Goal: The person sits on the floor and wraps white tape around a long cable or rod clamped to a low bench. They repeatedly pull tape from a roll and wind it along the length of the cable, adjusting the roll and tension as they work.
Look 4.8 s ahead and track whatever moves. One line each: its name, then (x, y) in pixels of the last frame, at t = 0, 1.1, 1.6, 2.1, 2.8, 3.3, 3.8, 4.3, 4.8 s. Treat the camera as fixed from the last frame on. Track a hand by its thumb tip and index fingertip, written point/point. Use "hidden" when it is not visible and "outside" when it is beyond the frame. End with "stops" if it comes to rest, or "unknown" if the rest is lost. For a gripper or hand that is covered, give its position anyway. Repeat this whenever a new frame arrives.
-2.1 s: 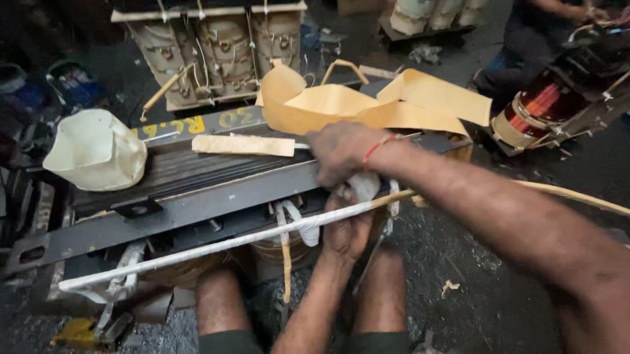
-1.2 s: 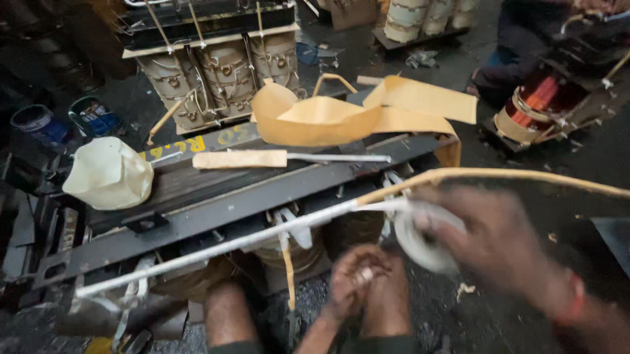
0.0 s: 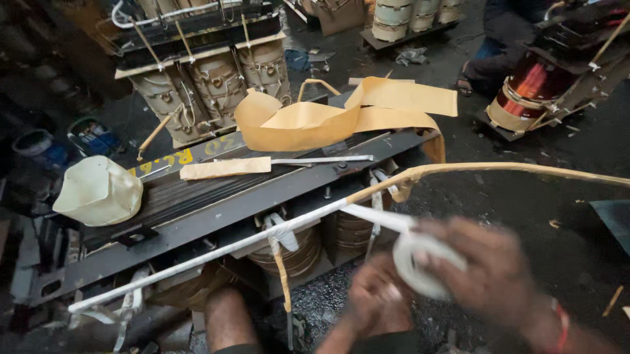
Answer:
white tape roll: (428, 264) (397, 278) (385, 253) (375, 228) (399, 149) (370, 210) (416, 267) (368, 170) (394, 228)
left hand: (396, 286)/(397, 251) (399, 294)/(405, 262) (322, 192)/(343, 174) (380, 241)/(379, 215) (366, 225)/(371, 207) (367, 215)/(364, 189) (406, 272)/(418, 253) (336, 187)/(351, 165) (392, 235)/(397, 207)
right hand: (419, 252)/(413, 221) (393, 270)/(391, 234) (329, 168)/(328, 152) (366, 211)/(382, 185) (385, 130)/(386, 123) (322, 179)/(325, 153) (416, 259)/(412, 225) (342, 168)/(333, 137) (393, 212)/(408, 183)

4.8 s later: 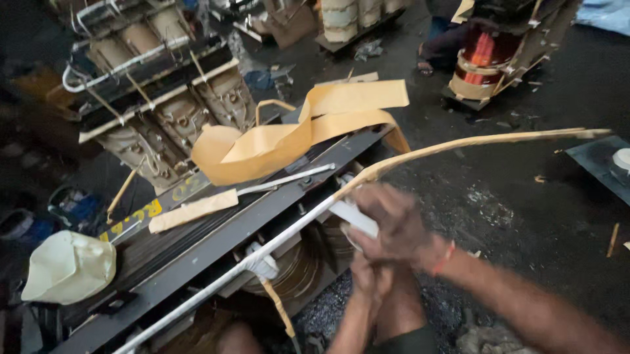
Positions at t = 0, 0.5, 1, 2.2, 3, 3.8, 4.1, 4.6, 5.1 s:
white tape roll: (356, 234) (381, 204) (335, 204) (328, 190) (403, 221) (355, 210) (367, 230) (341, 165) (355, 208)
left hand: (361, 240)/(364, 210) (330, 240)/(337, 216) (329, 210)/(326, 188) (321, 194)/(323, 177) (382, 269)/(378, 244) (366, 224)/(359, 194) (390, 250)/(390, 223) (320, 196)/(329, 179) (365, 221)/(346, 188)
right hand: (344, 221)/(349, 190) (366, 192)/(357, 169) (294, 203)/(286, 175) (295, 193)/(282, 169) (391, 216)/(381, 201) (335, 192)/(338, 166) (372, 233)/(361, 202) (310, 148)/(310, 137) (318, 175)/(327, 153)

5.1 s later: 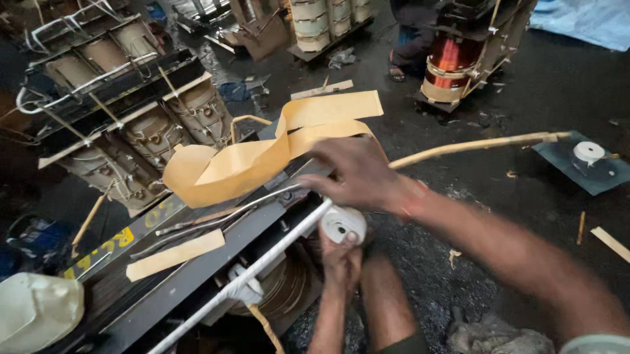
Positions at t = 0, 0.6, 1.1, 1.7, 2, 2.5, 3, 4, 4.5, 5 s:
white tape roll: (344, 225) (422, 239) (335, 206) (399, 265) (363, 143) (332, 204) (371, 226) (365, 173) (378, 190) (368, 200)
left hand: (355, 239)/(333, 204) (342, 256)/(340, 240) (321, 211)/(308, 189) (395, 276)/(382, 242) (332, 237)/(323, 221) (328, 214)/(309, 193) (387, 249)/(355, 219) (370, 165)/(362, 157) (367, 144)/(353, 165) (353, 147)/(366, 163)
right hand: (303, 196)/(310, 172) (412, 235)/(401, 204) (296, 217)/(293, 194) (395, 257)/(384, 222) (355, 138)/(347, 124) (297, 211)/(295, 195) (373, 220)/(369, 186) (408, 179)/(398, 174) (385, 194)/(374, 179) (383, 196)/(371, 206)

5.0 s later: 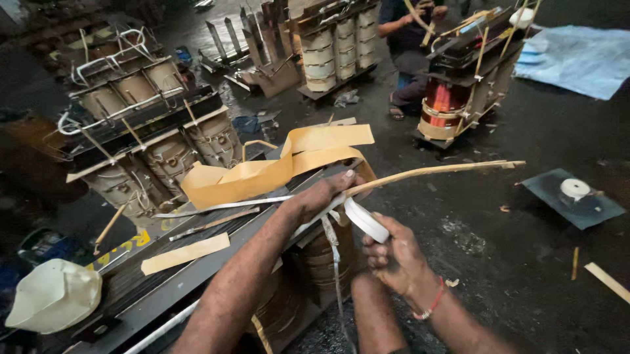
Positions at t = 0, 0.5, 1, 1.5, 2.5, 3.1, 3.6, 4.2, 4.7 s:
white tape roll: (366, 220) (359, 203) (330, 190) (325, 233) (368, 200) (324, 233) (400, 223) (332, 212) (327, 208)
left hand: (353, 173)/(365, 188) (332, 215)/(361, 185) (330, 205)/(330, 182) (331, 248)/(319, 238) (325, 201)/(331, 200) (338, 239)/(330, 229) (354, 236)/(356, 239) (333, 221)/(329, 213) (335, 225)/(329, 216)
right hand: (380, 217)/(368, 226) (377, 187)/(356, 199) (333, 197)/(321, 163) (324, 221)/(310, 213) (363, 183)/(360, 182) (361, 204)/(359, 200) (392, 203)/(383, 200) (364, 203)/(364, 202) (352, 227)/(362, 207)

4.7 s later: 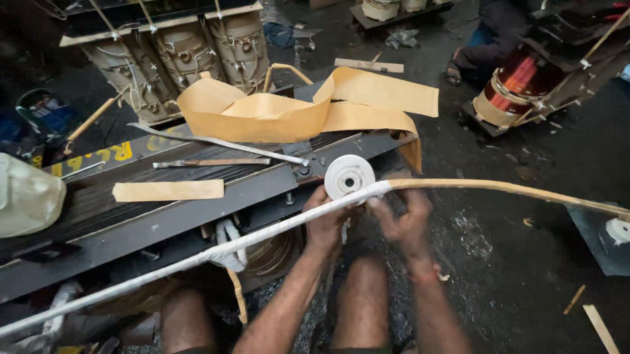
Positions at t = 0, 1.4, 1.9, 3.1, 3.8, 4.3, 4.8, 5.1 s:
white tape roll: (349, 180) (411, 214) (377, 189) (408, 190) (342, 206) (368, 252) (387, 276) (389, 266)
left hand: (353, 203)/(349, 189) (376, 246)/(372, 234) (375, 198)/(356, 184) (366, 222)/(361, 215) (351, 215)/(334, 189) (373, 263)/(355, 248) (368, 244)/(363, 244) (364, 238)/(363, 243)
right hand: (377, 219)/(396, 196) (412, 200)/(410, 193) (388, 151)/(396, 156) (410, 181)/(411, 173) (423, 167)/(396, 157) (379, 254)/(384, 225) (378, 276)/(372, 252) (386, 272)/(378, 256)

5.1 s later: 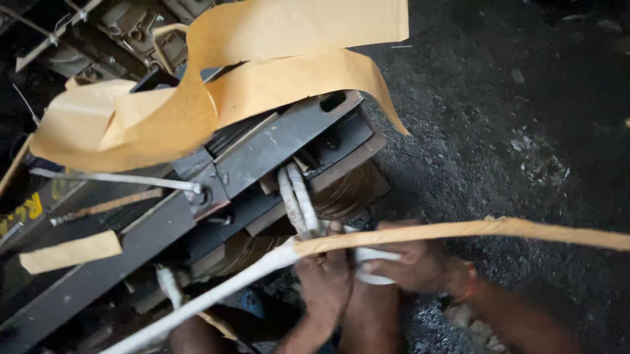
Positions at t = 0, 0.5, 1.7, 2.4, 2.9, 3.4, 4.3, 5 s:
white tape roll: (374, 262) (364, 219) (351, 300) (300, 206) (321, 295) (365, 183) (401, 301) (291, 210)
left hand: (337, 234)/(338, 238) (311, 228)/(304, 199) (340, 313)/(334, 288) (308, 229)/(301, 207) (334, 329)/(339, 313) (354, 197)/(336, 171) (318, 314)/(325, 301) (309, 221)/(275, 176)
right hand: (369, 270)/(362, 248) (378, 220)/(376, 201) (356, 283)/(363, 245) (343, 138)/(347, 141) (336, 287)/(341, 246) (370, 159)/(373, 149) (388, 280)/(386, 244) (364, 167)/(364, 156)

